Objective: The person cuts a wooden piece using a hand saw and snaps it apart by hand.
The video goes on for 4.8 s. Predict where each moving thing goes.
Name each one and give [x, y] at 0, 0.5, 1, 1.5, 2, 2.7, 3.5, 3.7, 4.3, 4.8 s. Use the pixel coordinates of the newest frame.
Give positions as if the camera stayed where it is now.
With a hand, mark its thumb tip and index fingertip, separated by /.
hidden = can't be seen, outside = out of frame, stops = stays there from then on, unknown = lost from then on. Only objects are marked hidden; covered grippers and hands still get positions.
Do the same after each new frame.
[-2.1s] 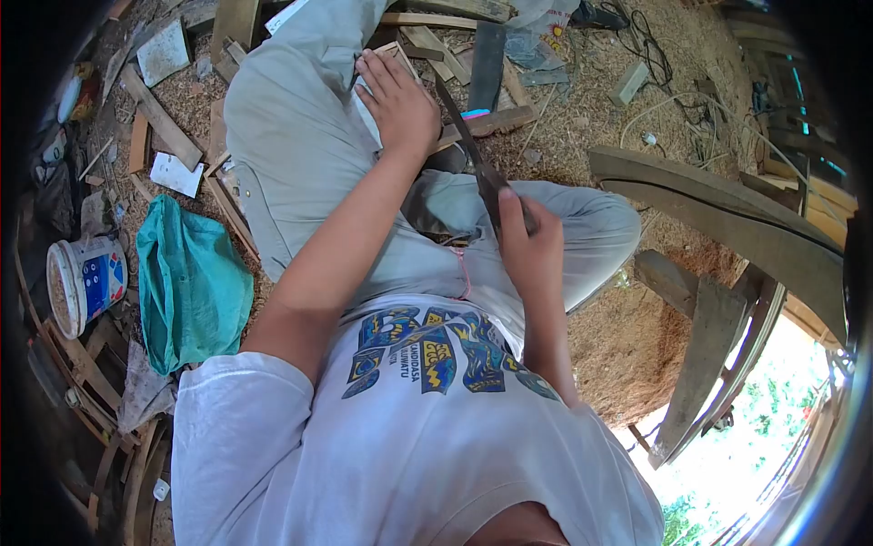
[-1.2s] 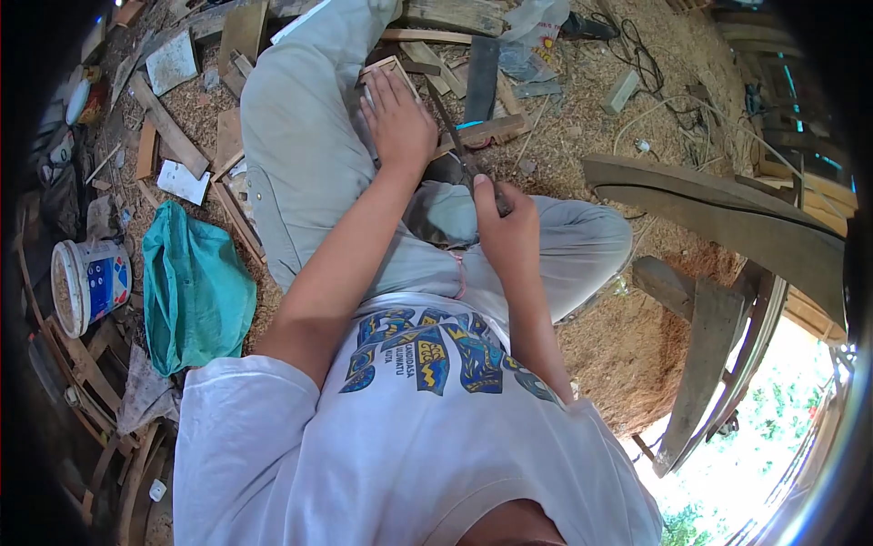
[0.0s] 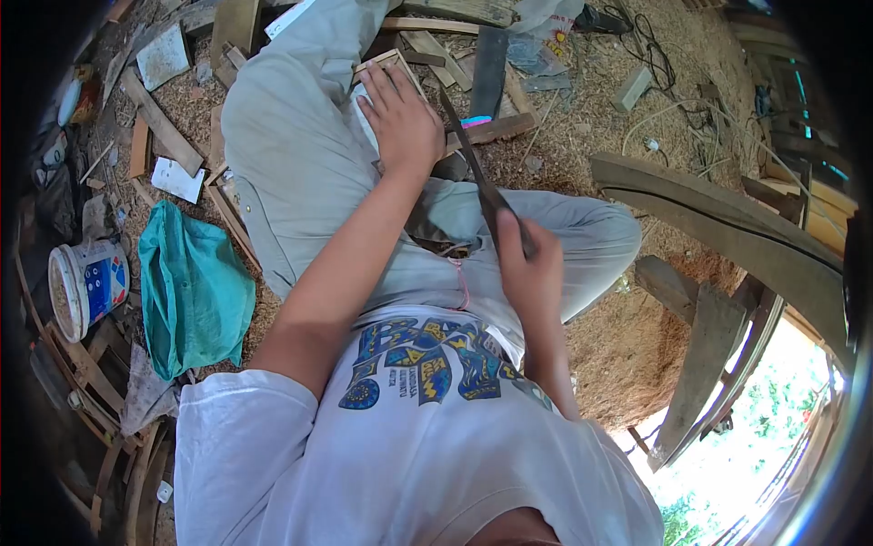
hand saw with dark handle: [483, 182] [477, 167] [491, 197] [471, 157] [490, 186] [491, 189] [482, 180] [484, 172] [475, 162] [477, 159]
right hand: [505, 211]/[506, 240] [497, 195]/[500, 225] [511, 227]/[509, 251] [487, 171]/[491, 199] [507, 211]/[512, 239] [504, 211]/[510, 239] [501, 210]/[502, 242] [504, 197]/[504, 228] [490, 180]/[494, 214] [491, 183]/[495, 213]

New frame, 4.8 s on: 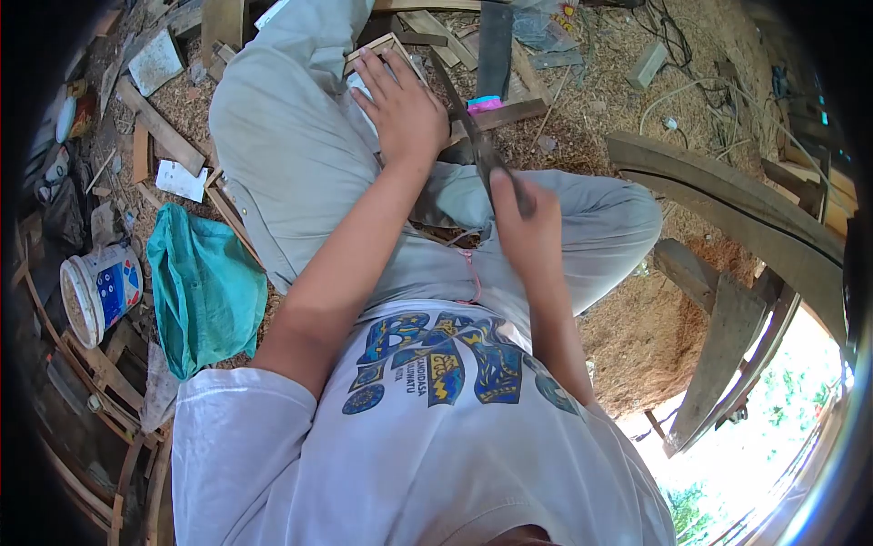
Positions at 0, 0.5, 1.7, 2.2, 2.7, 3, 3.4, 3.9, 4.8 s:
hand saw with dark handle: [480, 146] [502, 199] [501, 196] [487, 156] [498, 186] [481, 152] [498, 182] [491, 176] [533, 193]
left hand: [422, 82]/[384, 48] [419, 81]/[380, 48] [421, 81]/[382, 45] [417, 76]/[380, 42] [419, 77]/[383, 45] [421, 82]/[383, 47] [418, 81]/[383, 45] [418, 83]/[381, 48] [430, 99]/[420, 97]
right hand: [497, 172]/[502, 204] [522, 241]/[523, 270] [518, 234]/[519, 264] [489, 179]/[496, 209] [513, 222]/[518, 250] [502, 193]/[508, 219] [519, 222]/[520, 246] [517, 217]/[521, 250] [541, 251]/[534, 269]

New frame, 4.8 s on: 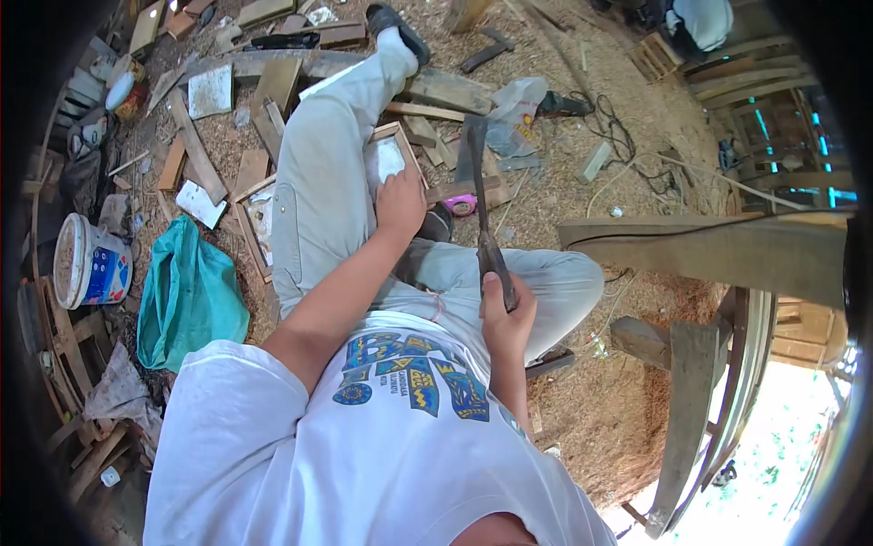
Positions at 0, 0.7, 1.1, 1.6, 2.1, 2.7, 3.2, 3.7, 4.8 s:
hand saw with dark handle: [484, 225] [459, 250] [455, 220] [447, 214] [451, 212] [451, 219] [451, 219] [456, 233] [445, 201]
left hand: [419, 175]/[412, 173] [410, 158]/[403, 158] [420, 164]/[413, 161] [418, 148]/[402, 124] [413, 148]/[392, 122] stops
right hand: [491, 268]/[487, 287] [464, 285]/[463, 301] [464, 242]/[464, 267] [462, 247]/[460, 266] [469, 245]/[466, 264] [469, 257]/[467, 274] [469, 255]/[466, 274] [472, 267]/[471, 290] [455, 234]/[456, 251]

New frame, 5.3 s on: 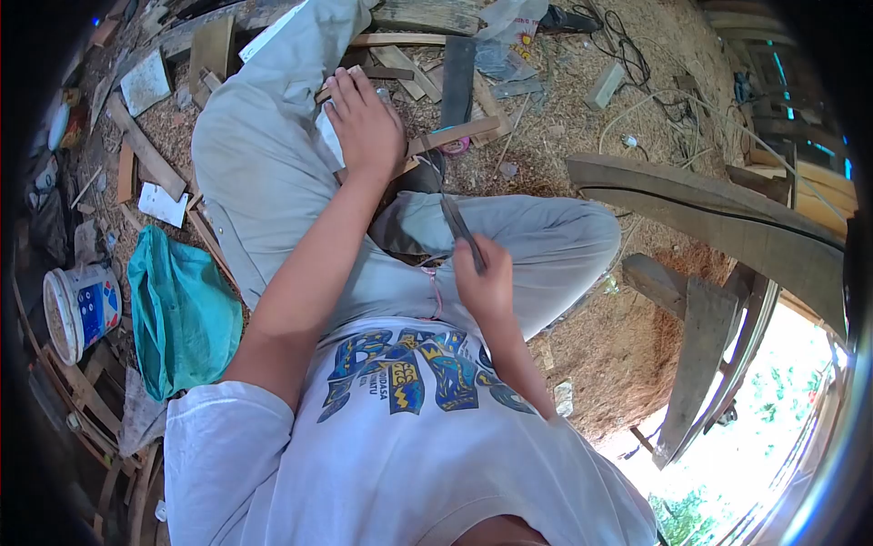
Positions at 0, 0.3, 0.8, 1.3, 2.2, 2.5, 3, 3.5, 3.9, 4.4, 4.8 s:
hand saw with dark handle: [447, 201] [434, 168] [438, 178] [454, 214] [452, 202] [433, 158] [429, 165] [430, 168] [433, 190] [452, 191] [434, 185]
left hand: [384, 96]/[357, 65] [380, 96]/[353, 65] [382, 96]/[352, 66] [383, 93]/[350, 65] [382, 89]/[344, 66] [379, 92]/[340, 69] [380, 89]/[342, 64] [386, 111]/[374, 108] [389, 117]/[376, 117] [392, 91]/[359, 65] [392, 95]/[361, 65]
right hand: [460, 237]/[465, 253] [441, 204]/[448, 223] [453, 218]/[457, 238] [469, 257]/[471, 274] [473, 239]/[478, 259] [442, 192]/[448, 211] [441, 207]/[446, 227] [442, 215]/[447, 229] [439, 235]/[444, 249] [465, 239]/[463, 255] [445, 231]/[448, 247]

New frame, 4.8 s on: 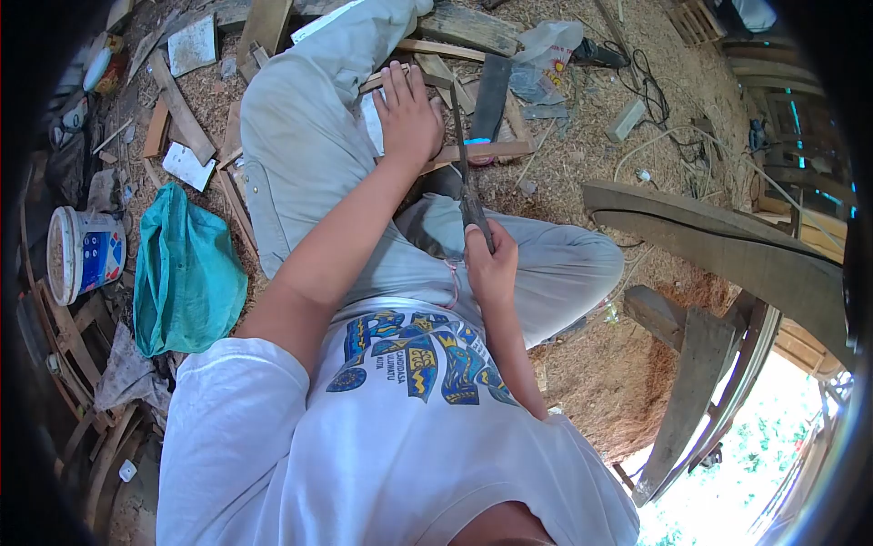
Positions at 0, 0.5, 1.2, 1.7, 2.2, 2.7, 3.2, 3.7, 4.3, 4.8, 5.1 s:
hand saw with dark handle: [465, 180] [470, 209] [468, 209] [471, 204] [463, 200] [459, 220] [467, 224] [464, 190] [472, 214] [467, 206] [470, 219]
left hand: [436, 96]/[411, 63] [446, 111]/[424, 73] [447, 107]/[425, 69] [443, 104]/[420, 69] [442, 104]/[425, 76] [438, 100]/[410, 71] [438, 101]/[409, 69] [435, 98]/[404, 66] [433, 104]/[403, 100] [438, 108]/[407, 99] [440, 107]/[408, 99]
right hand: [469, 224]/[470, 240] [473, 253]/[473, 267] [472, 248]/[470, 262] [466, 249]/[465, 261] [456, 246]/[458, 263] [455, 259]/[454, 273] [469, 265]/[467, 281] [467, 223]/[468, 244] [478, 251]/[476, 273] [471, 242]/[472, 260] [475, 252]/[476, 272]

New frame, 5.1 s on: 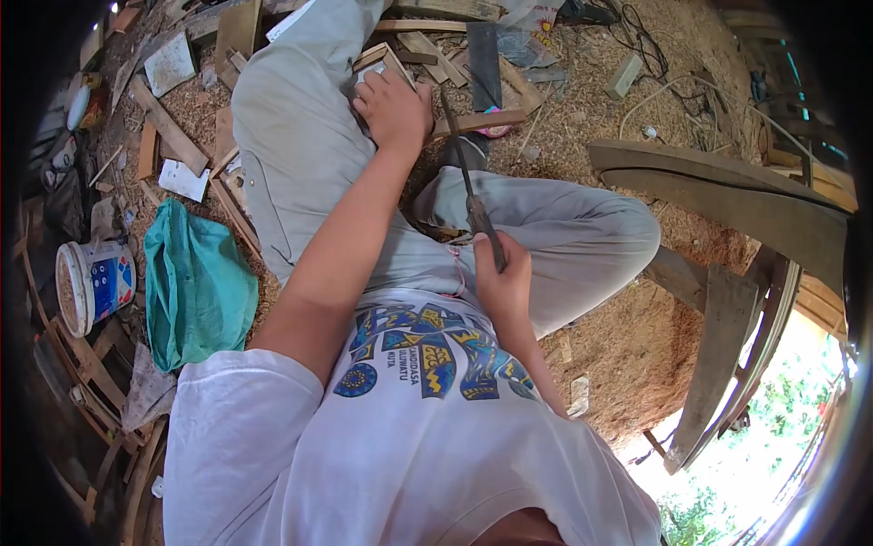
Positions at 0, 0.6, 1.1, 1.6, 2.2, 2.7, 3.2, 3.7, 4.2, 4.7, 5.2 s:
hand saw with dark handle: [469, 191] [461, 165] [471, 195] [462, 163] [472, 195] [458, 151] [468, 185] [467, 189] [462, 167] [476, 202] [458, 159]
right hand: [478, 225]/[482, 246] [467, 197]/[470, 215] [476, 233]/[477, 252] [461, 188]/[463, 206] [478, 234]/[480, 255] [462, 179]/[465, 200] [477, 221]/[482, 242] [476, 226]/[480, 245] [467, 203]/[472, 222] [480, 229]/[481, 245] [464, 201]/[469, 223]

